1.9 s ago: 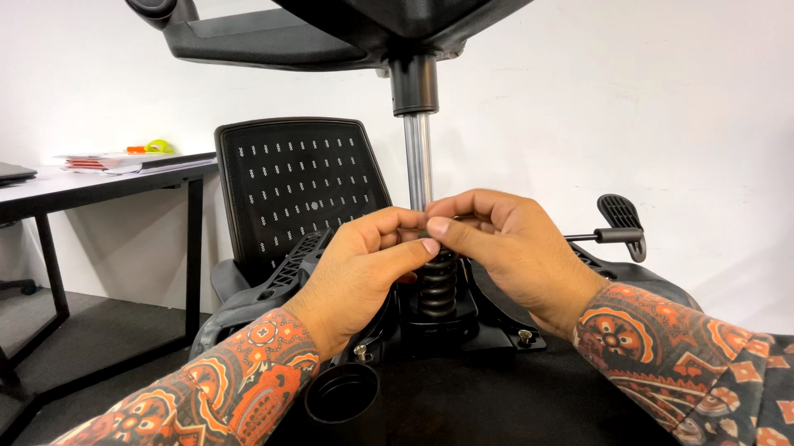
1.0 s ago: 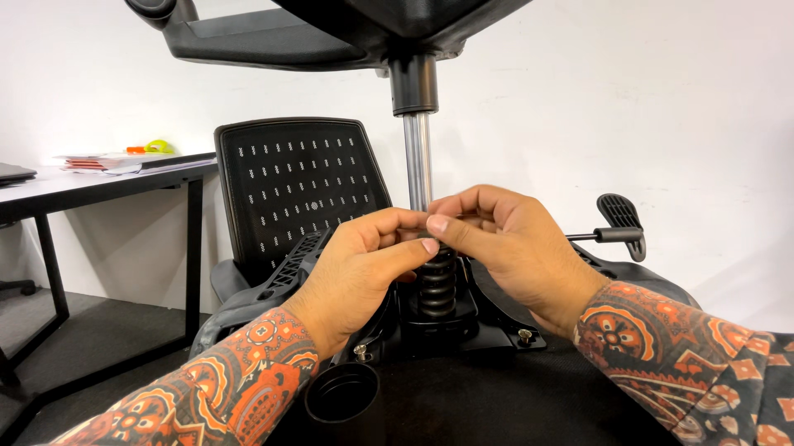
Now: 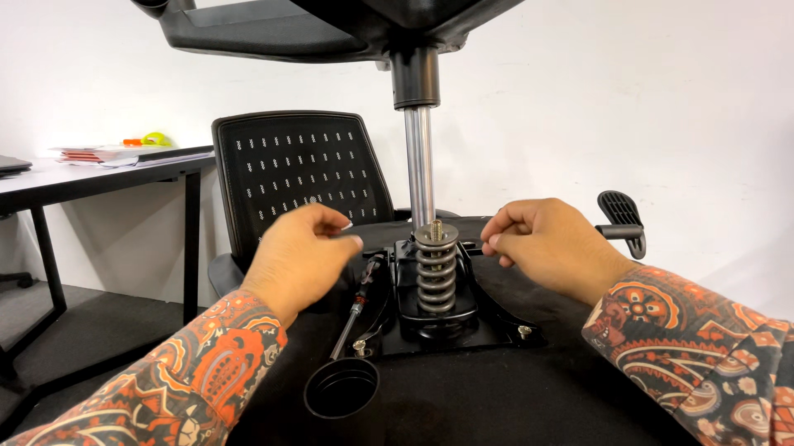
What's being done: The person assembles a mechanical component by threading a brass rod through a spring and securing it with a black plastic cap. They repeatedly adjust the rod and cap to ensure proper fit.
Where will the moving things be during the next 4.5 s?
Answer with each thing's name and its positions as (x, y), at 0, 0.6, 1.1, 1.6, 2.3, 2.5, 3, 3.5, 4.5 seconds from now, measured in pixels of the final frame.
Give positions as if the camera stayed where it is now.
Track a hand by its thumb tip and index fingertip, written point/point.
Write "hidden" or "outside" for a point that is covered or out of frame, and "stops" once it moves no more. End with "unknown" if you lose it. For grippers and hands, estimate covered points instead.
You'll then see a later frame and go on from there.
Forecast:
black plastic cap with a hole: (341, 388) (341, 388) (341, 388) (341, 388) (341, 388) (341, 388) (341, 388) (378, 307) (482, 181)
black plastic tension knob: hidden (342, 263) (373, 208) (321, 220) (332, 253) (334, 257) hidden hidden hidden
left hand: (355, 244)/(344, 229) (344, 221)/(329, 231) (340, 170)/(357, 200) (290, 184)/(307, 199) (351, 252)/(339, 233) (350, 253)/(336, 241) (381, 278)/(394, 279) (380, 277)/(391, 264) (433, 232)/(428, 217)
right hand: (494, 240)/(490, 247) (486, 282)/(481, 281) (486, 210)/(464, 211) (455, 247)/(436, 224) (450, 251)/(436, 229) (450, 252)/(436, 230) (460, 231)/(456, 210) (461, 234)/(455, 219) (507, 169)/(480, 181)

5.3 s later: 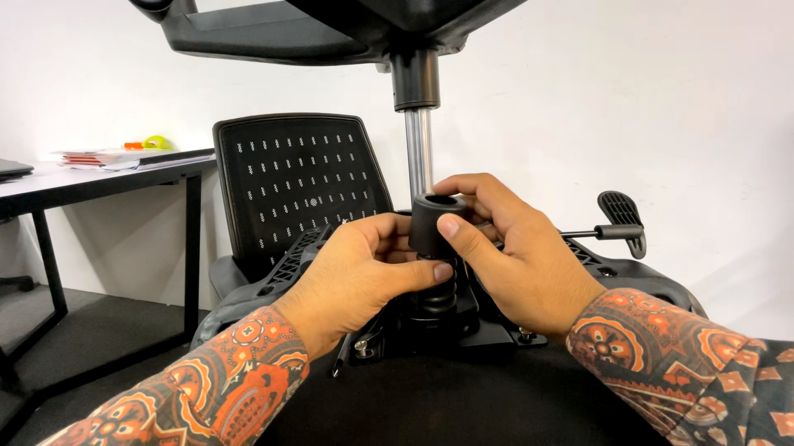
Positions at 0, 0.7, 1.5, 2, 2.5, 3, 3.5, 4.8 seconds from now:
black plastic cap with a hole: (437, 224) (438, 250) stops
left hand: (445, 270)/(444, 240) (436, 278)/(434, 232) (436, 285)/(437, 242) (442, 271)/(433, 225) (443, 276)/(439, 232) stops
right hand: (446, 224)/(438, 196) (444, 267)/(442, 227) (432, 259)/(439, 225) (432, 247)/(436, 237) (439, 227)/(429, 226) (431, 223)/(434, 226) (437, 221)/(424, 227) (440, 221)/(428, 226)

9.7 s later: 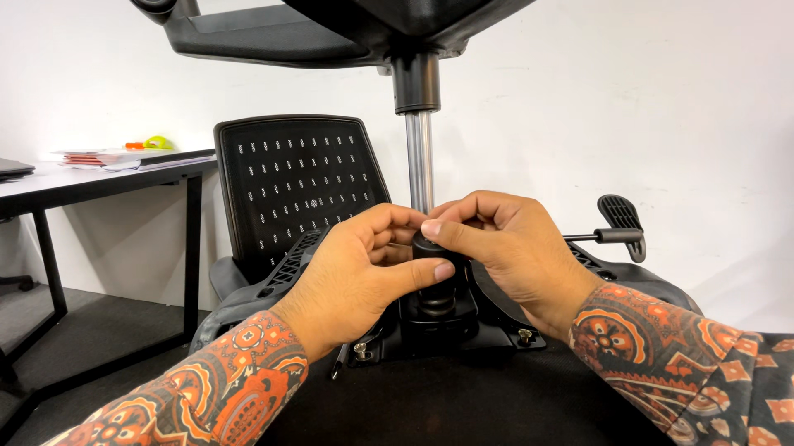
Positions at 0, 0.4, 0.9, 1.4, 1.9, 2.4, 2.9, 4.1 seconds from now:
right hand: (434, 224)/(432, 230) (441, 223)/(425, 223) (429, 225)/(429, 230) (421, 230)/(453, 236) (418, 230)/(423, 228) (425, 228)/(437, 226) (421, 228)/(446, 228) (425, 227)/(436, 233)

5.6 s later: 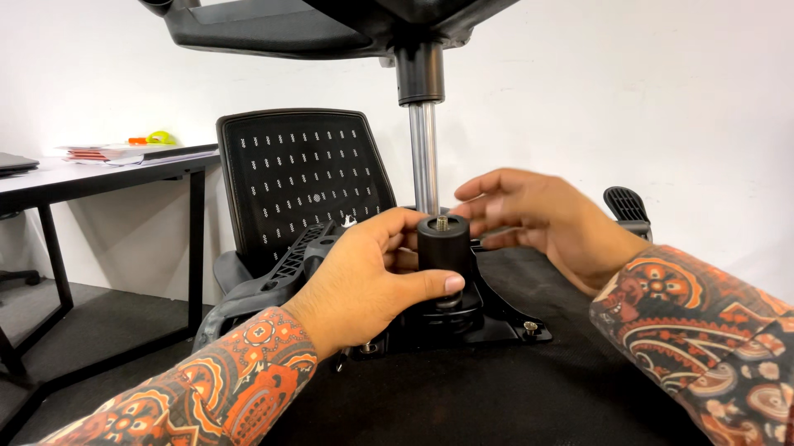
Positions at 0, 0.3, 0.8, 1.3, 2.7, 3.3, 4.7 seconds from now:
black plastic cap with a hole: (443, 244) (430, 215) (373, 200) (387, 208) (395, 212) (393, 210) (401, 259)
round metal washer: hidden hidden (439, 238) (452, 205) (436, 235) stops
left hand: (453, 283)/(447, 242) (439, 248)/(433, 212) (390, 212)/(378, 197) (404, 219)/(392, 204) (410, 223)/(401, 206) (408, 222)/(397, 204) (420, 276)/(418, 218)
right hand: (484, 201)/(455, 195) (452, 256)/(433, 215) (432, 261)/(432, 232) (438, 218)/(441, 198) (437, 230)/(427, 213) (447, 220)/(436, 228) (442, 224)/(438, 231)

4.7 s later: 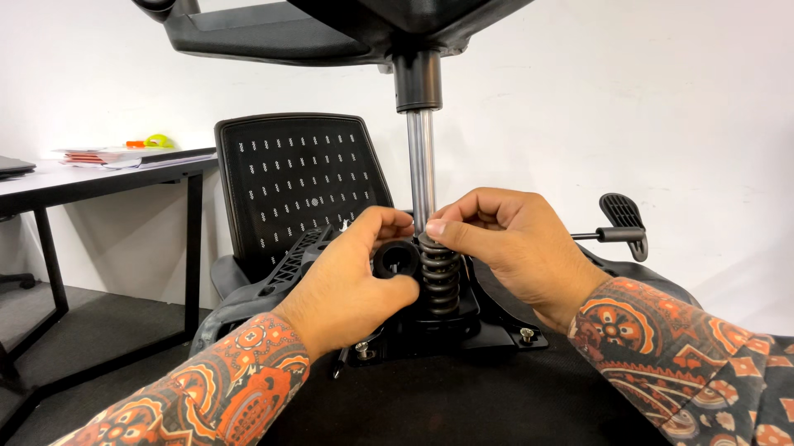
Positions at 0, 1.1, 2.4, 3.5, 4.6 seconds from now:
left hand: (416, 278)/(414, 219) (443, 251)/(443, 233) (445, 252)/(452, 228) (445, 252)/(441, 238) (450, 257)/(452, 231)

